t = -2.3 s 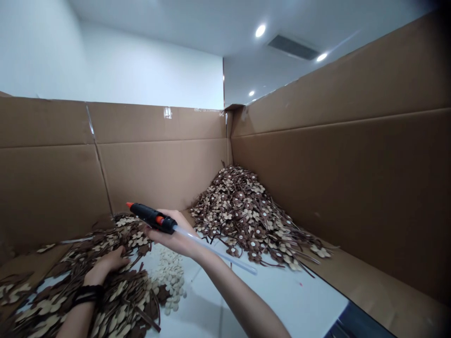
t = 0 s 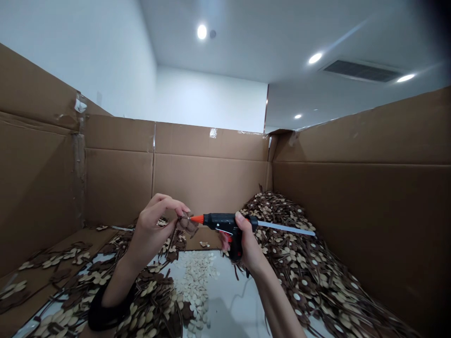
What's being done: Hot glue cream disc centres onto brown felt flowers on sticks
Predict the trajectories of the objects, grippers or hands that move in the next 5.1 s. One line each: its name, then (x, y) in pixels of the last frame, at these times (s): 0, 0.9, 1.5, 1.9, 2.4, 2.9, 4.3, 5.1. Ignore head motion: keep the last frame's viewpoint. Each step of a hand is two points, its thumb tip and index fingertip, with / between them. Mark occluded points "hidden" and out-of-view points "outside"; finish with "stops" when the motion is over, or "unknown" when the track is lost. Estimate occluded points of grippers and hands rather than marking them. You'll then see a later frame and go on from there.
black hot glue gun with orange nozzle: (226, 224) (222, 214) (240, 207) (231, 209) (224, 215) (221, 216) (235, 213) (233, 226)
brown felt flower with stems: (187, 222) (203, 219) (220, 211) (211, 215) (205, 221) (202, 222) (184, 222) (193, 220)
left hand: (176, 216)/(181, 217) (191, 215)/(194, 213) (189, 273)/(184, 273) (193, 234)/(190, 238) (202, 223)/(194, 227) (205, 224)/(191, 218) (181, 215)/(183, 221) (188, 217)/(190, 221)
right hand: (235, 212)/(225, 244) (212, 218)/(212, 222) (227, 209)/(227, 212) (220, 213)/(220, 219) (214, 218)/(210, 218) (211, 219)/(209, 224) (231, 208)/(222, 223) (233, 216)/(234, 239)

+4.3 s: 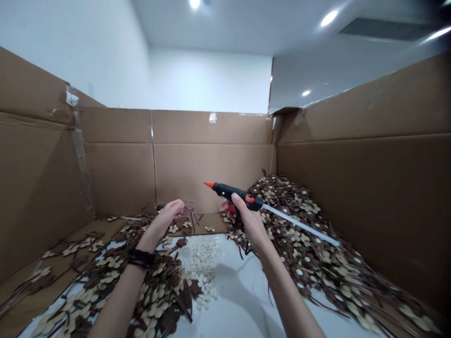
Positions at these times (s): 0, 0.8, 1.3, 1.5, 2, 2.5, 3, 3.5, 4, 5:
black hot glue gun with orange nozzle: (236, 197) (234, 210) (225, 199) (222, 202) (233, 196) (235, 195) (227, 198) stops
brown felt flower with stems: (187, 208) (193, 206) (200, 211) (202, 214) (213, 201) (214, 200) (209, 205) stops
left hand: (184, 203)/(186, 208) (188, 203)/(190, 207) (195, 208)/(199, 211) (199, 210)/(202, 213) (197, 239)/(192, 242) (203, 248)/(195, 250) (210, 206)/(205, 211) (208, 204)/(200, 210) (205, 203)/(204, 199) (204, 205)/(205, 205)
right hand: (232, 193)/(224, 208) (233, 201)/(235, 223) (213, 205)/(209, 206) (211, 210)/(211, 211) (221, 202)/(224, 206) (222, 200)/(223, 206) (219, 204)/(220, 210) (215, 206)/(216, 210) stops

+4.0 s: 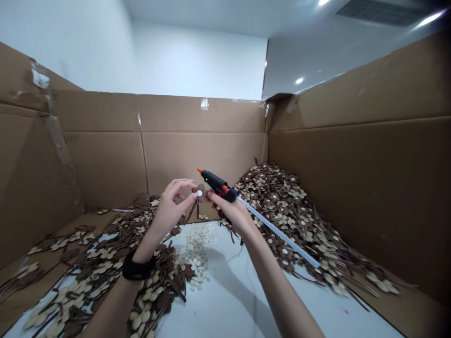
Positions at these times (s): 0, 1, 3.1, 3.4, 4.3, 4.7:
black hot glue gun with orange nozzle: (218, 187) (217, 188) (222, 185) (202, 194) (220, 194) (221, 194)
left hand: (196, 192)/(195, 189) (195, 195)/(196, 194) (178, 236)/(179, 232) unknown
right hand: (208, 193)/(208, 197) (207, 194)/(205, 199) (214, 185)/(212, 196) (196, 196)/(197, 203) (227, 180)/(220, 208) (225, 180)/(224, 206)

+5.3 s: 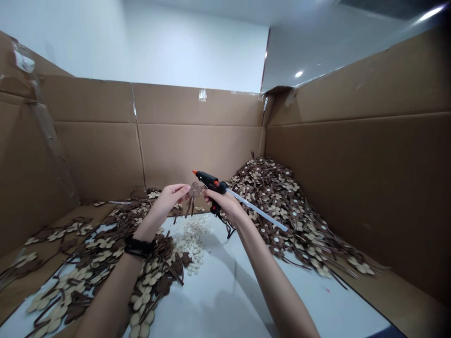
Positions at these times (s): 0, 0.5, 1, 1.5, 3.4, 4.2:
black hot glue gun with orange nozzle: (211, 183) (224, 178) (218, 179) (215, 180) (244, 183) (226, 176)
brown felt flower with stems: (197, 190) (207, 181) (202, 183) (199, 186) hidden hidden
left hand: (191, 186)/(193, 194) (193, 226)/(188, 228) (193, 222)/(192, 221) (196, 188)/(194, 186) (158, 217)/(155, 216) (175, 190)/(177, 198)
right hand: (203, 191)/(205, 195) (215, 181)/(216, 184) (211, 184)/(212, 191) (207, 187)/(207, 190) (235, 175)/(234, 180) (228, 170)/(217, 190)

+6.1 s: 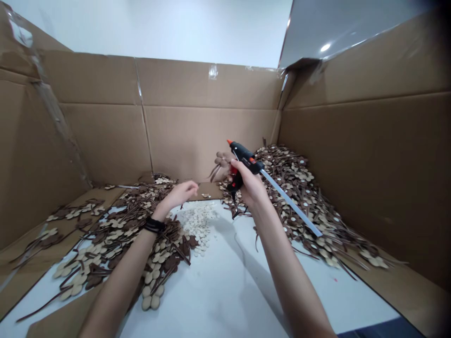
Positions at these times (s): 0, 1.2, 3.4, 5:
black hot glue gun with orange nozzle: (245, 158) (235, 162) (280, 152) (218, 174)
brown felt flower with stems: (223, 161) (216, 174) hidden hidden
left hand: (197, 189)/(198, 192) (205, 175)/(210, 174) (173, 205)/(173, 196) (193, 169)/(189, 176)
right hand: (231, 160)/(232, 165) (222, 168)/(219, 172) (269, 147)/(263, 150) (220, 163)/(212, 184)

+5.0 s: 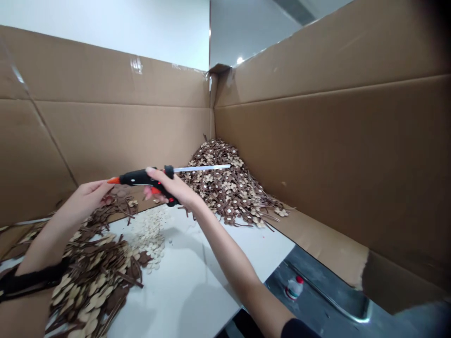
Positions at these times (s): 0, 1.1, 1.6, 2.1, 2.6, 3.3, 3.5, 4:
black hot glue gun with orange nozzle: (147, 179) (158, 180) (156, 171) (150, 172) (177, 159) (162, 164) (164, 161) (166, 160)
brown felt flower with stems: (113, 194) (115, 192) (107, 184) (131, 184) (155, 167) (141, 179) (144, 176) (146, 175)
left hand: (121, 179)/(121, 187) (109, 177)/(102, 197) (100, 173)/(88, 195) (116, 171)/(129, 182) (150, 228)/(152, 226) (153, 225)/(150, 224) stops
right hand: (144, 167)/(144, 192) (163, 162)/(163, 195) (150, 165)/(161, 182) (139, 182)/(141, 183) (163, 164)/(168, 165) (149, 172)/(153, 173) (152, 170)/(156, 172) (155, 169)/(159, 170)

